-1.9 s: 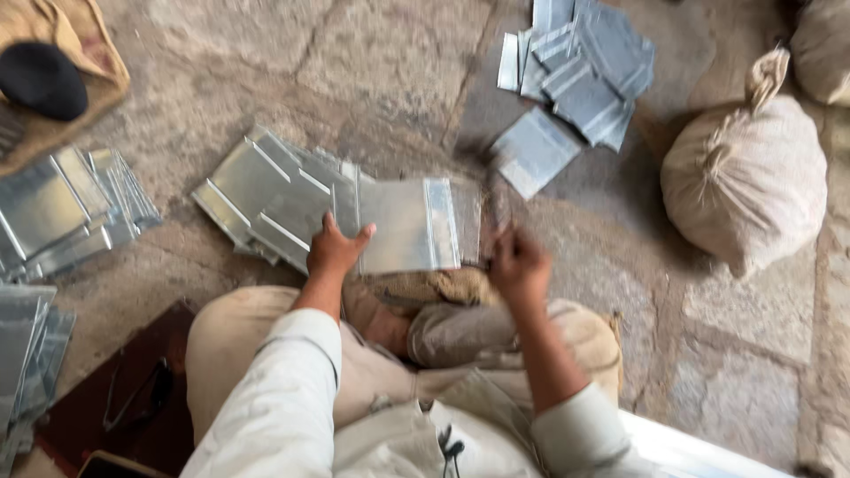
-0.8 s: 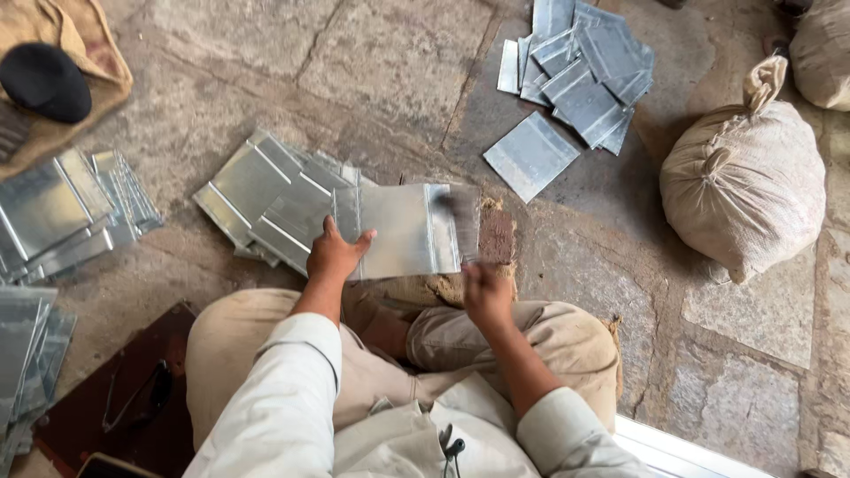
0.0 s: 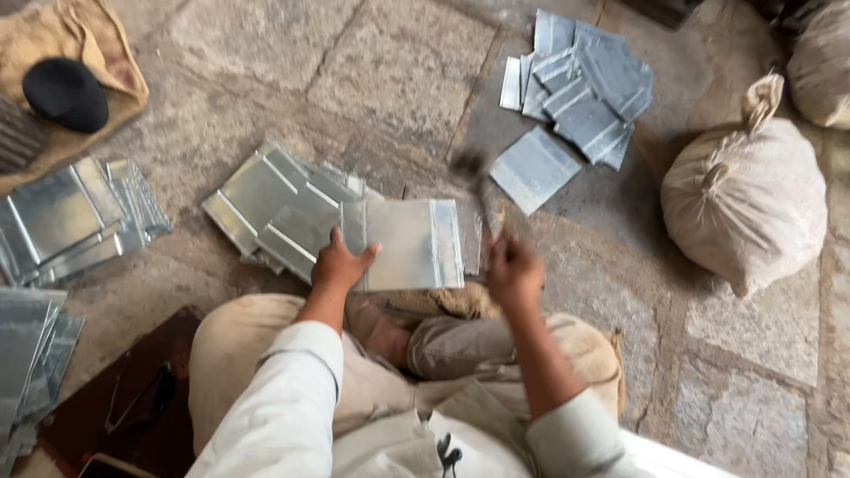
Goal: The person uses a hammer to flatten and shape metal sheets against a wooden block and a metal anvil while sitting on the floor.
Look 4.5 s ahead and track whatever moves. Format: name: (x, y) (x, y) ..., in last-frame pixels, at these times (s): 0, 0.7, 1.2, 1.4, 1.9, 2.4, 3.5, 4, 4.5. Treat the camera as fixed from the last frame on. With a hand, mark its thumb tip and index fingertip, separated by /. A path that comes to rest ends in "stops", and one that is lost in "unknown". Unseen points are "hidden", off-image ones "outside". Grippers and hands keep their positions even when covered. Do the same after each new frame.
dark iron hammer: (481, 194) (503, 171) (458, 229) (541, 122) (463, 206) (465, 229) (583, 166) (542, 146) (497, 157)
right hand: (498, 244)/(492, 253) (510, 227)/(510, 218) (466, 266)/(468, 276) (541, 209)/(539, 193) (474, 251)/(475, 260) (471, 258)/(467, 259) (530, 221)/(527, 215) (530, 211)/(522, 215) (497, 212)/(504, 196)

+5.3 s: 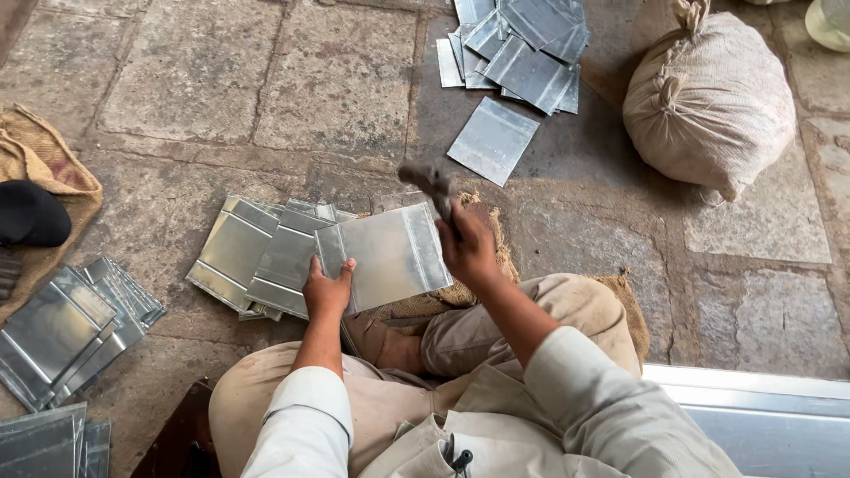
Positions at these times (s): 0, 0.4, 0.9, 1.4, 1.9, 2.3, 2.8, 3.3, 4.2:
dark iron hammer: (438, 197) (441, 203) (451, 217) (437, 243) (445, 247) (475, 254) (468, 258) (469, 261) (473, 266)
ribbed galvanized metal sheet: (384, 259) (388, 255) (384, 247) (374, 239) (370, 235) (367, 234) (372, 186) (497, 83) (497, 83)
left hand: (353, 260)/(313, 255) (354, 259)/(317, 254) (345, 256)/(319, 266) (331, 252)/(312, 263) (328, 251)/(313, 261) (316, 252)/(319, 255) (344, 219)/(350, 213) (393, 226)/(395, 221) (295, 270)/(245, 297)
right hand: (438, 222)/(444, 207) (443, 235)/(451, 208) (447, 240)/(445, 226) (443, 256)/(446, 245) (455, 272)/(461, 258) (476, 267)/(475, 276) (466, 273)/(470, 284) (466, 291)/(474, 285) (465, 293)/(481, 300)

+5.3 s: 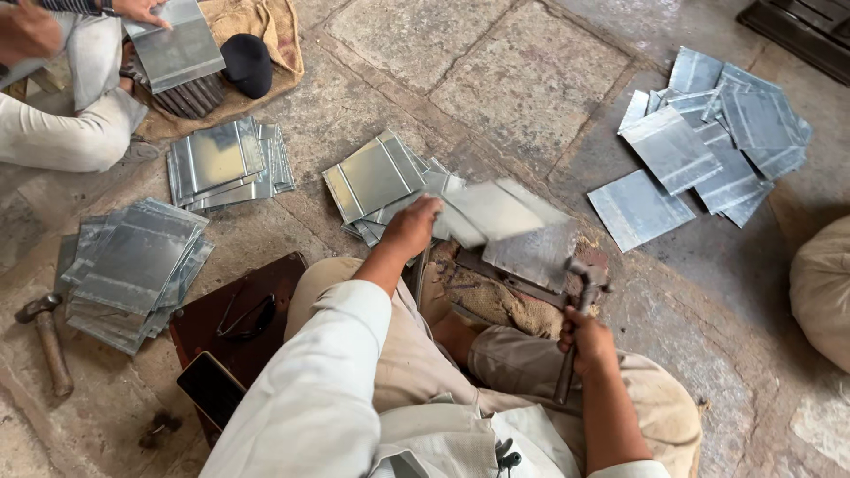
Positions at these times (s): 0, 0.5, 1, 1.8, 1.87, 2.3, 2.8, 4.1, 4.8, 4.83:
dark iron hammer: (583, 300) (605, 320) (593, 312) (678, 254) (778, 300) (559, 277) (601, 290) (636, 301) (555, 267) (534, 266)
ribbed galvanized metal sheet: (494, 211) (505, 235) (500, 243) (478, 225) (479, 223) stops
left hand: (429, 214)/(436, 205) (448, 246)/(461, 243) (472, 269)/(459, 271) (456, 225)/(423, 226) stops
right hand: (569, 309)/(571, 316) (590, 318)/(589, 325) (576, 316)/(576, 320) (624, 279)/(610, 287) (670, 298)/(666, 286) (547, 297)/(552, 303) (556, 282)/(563, 291) (602, 277)/(582, 280) (547, 284)/(548, 296) (548, 283)/(549, 296)

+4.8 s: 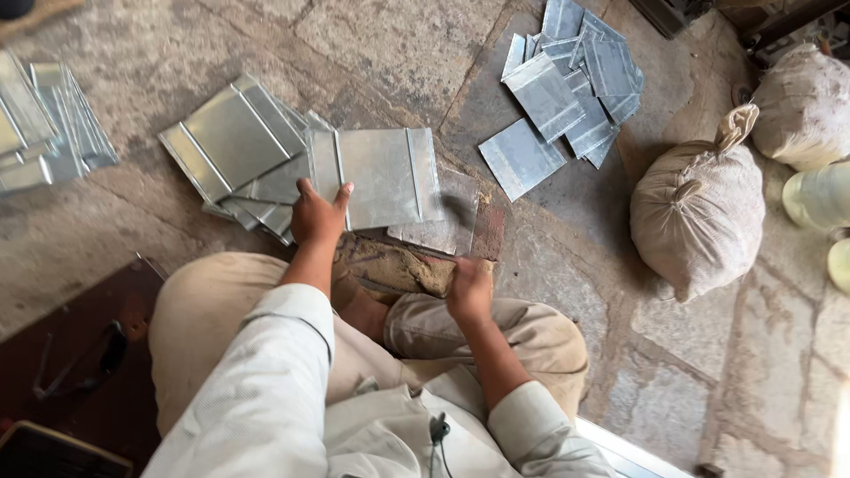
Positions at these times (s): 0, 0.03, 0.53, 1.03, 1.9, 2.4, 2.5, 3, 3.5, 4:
dark iron hammer: (464, 234) (442, 233) (606, 278) (696, 215) (466, 231) (697, 303) (540, 271) (710, 258) (591, 158) (459, 208)
right hand: (458, 252)/(458, 263) (459, 251)/(458, 262) (542, 273)/(528, 258) (590, 246)/(573, 233) (455, 256)/(456, 264) (570, 275)/(562, 262) (493, 256)/(488, 258) (606, 261)/(589, 251) (557, 218)/(537, 221) (461, 238)/(465, 256)

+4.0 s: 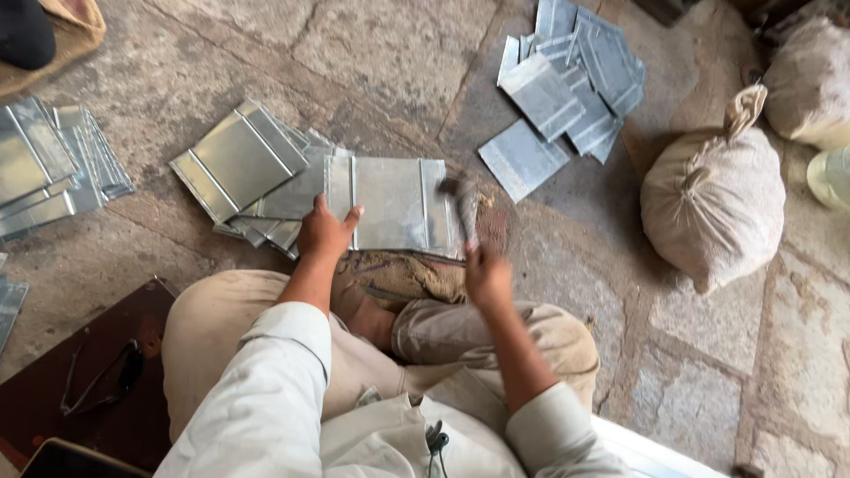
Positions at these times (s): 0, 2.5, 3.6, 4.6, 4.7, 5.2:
dark iron hammer: (464, 215) (466, 223) (785, 271) (453, 209) (505, 161) (441, 220)
right hand: (467, 244)/(473, 262) (475, 249)/(476, 253) (644, 269)/(607, 250) (469, 236)/(465, 254) (507, 218)/(495, 235) (459, 243)/(461, 254)

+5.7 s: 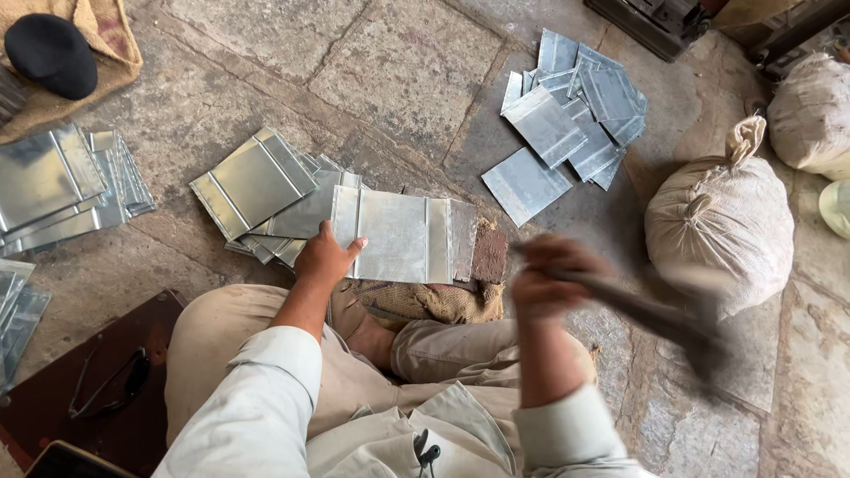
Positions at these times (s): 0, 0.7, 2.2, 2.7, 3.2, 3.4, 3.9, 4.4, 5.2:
dark iron hammer: (651, 312) (623, 305) (448, 227) (561, 248) (680, 189) (506, 219) (639, 200) (509, 144) (621, 184)
right hand: (554, 286)/(544, 262) (547, 283)/(529, 261) (464, 259)/(468, 263) (501, 255)/(502, 255) (561, 226)/(555, 227) (481, 251)/(482, 253) (537, 232)/(532, 237) (502, 224)/(502, 234) (532, 225)/(531, 227)

